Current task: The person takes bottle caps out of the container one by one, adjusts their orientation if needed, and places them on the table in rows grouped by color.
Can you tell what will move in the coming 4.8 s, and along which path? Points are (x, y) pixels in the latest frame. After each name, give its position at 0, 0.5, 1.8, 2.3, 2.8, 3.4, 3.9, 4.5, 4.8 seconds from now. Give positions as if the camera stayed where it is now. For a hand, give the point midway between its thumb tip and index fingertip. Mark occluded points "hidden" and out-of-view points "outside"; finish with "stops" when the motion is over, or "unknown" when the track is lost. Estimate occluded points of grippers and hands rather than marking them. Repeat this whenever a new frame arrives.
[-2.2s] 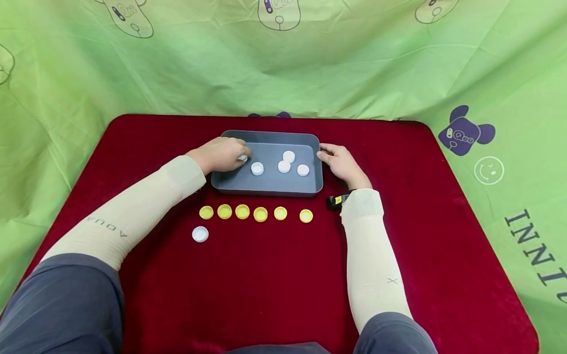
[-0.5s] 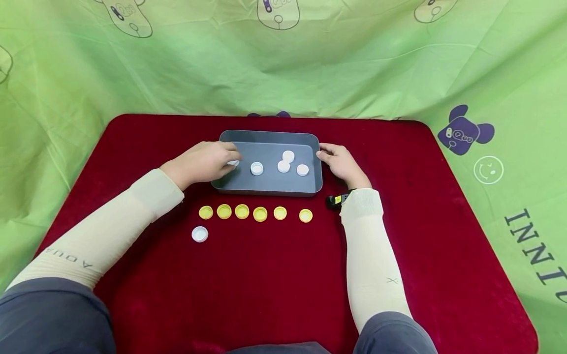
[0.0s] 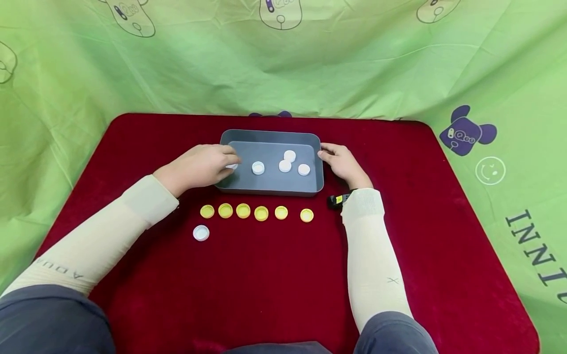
white bottle cap: (232, 166) (232, 170) (230, 188) (229, 199) (227, 206) (226, 217) (224, 223) (225, 230) (225, 233)
left hand: (239, 167) (239, 170) (238, 189) (237, 197) (235, 207) (234, 216) (233, 225) (234, 233) (233, 235)

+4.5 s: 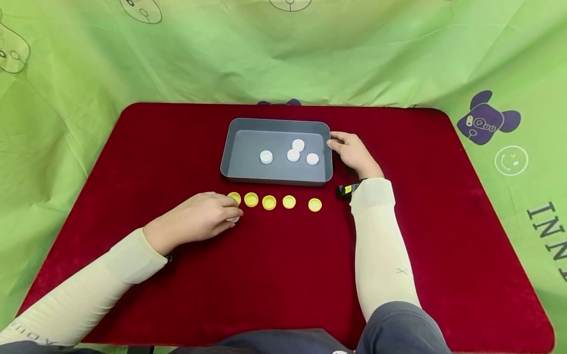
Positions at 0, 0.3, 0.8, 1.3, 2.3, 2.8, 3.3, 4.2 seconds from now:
left hand: (242, 221) (241, 223) (240, 224) (240, 225) (241, 224) (250, 204) (263, 184) (269, 165)

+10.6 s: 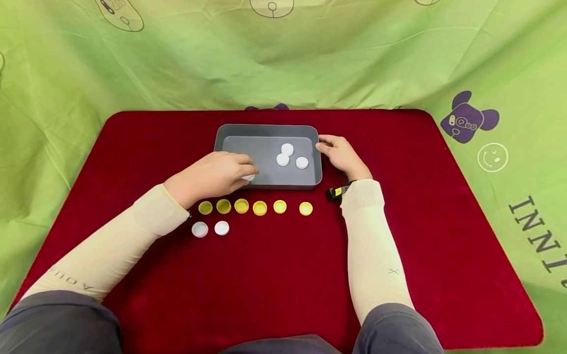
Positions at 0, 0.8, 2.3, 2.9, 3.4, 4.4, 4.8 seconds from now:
white bottle cap: (248, 177) (245, 190) (242, 215) (241, 224) (241, 228) stops
left hand: (255, 178) (252, 191) (249, 215) (248, 224) (248, 228) (249, 233) (250, 233)

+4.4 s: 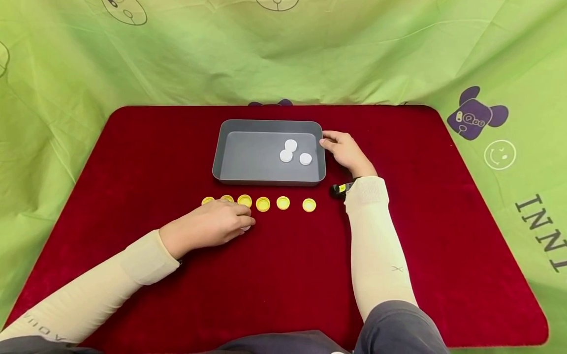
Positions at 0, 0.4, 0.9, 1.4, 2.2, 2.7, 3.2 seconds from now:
left hand: (253, 229) (253, 229) (253, 229) (252, 227) (254, 212) (261, 199) (270, 191)

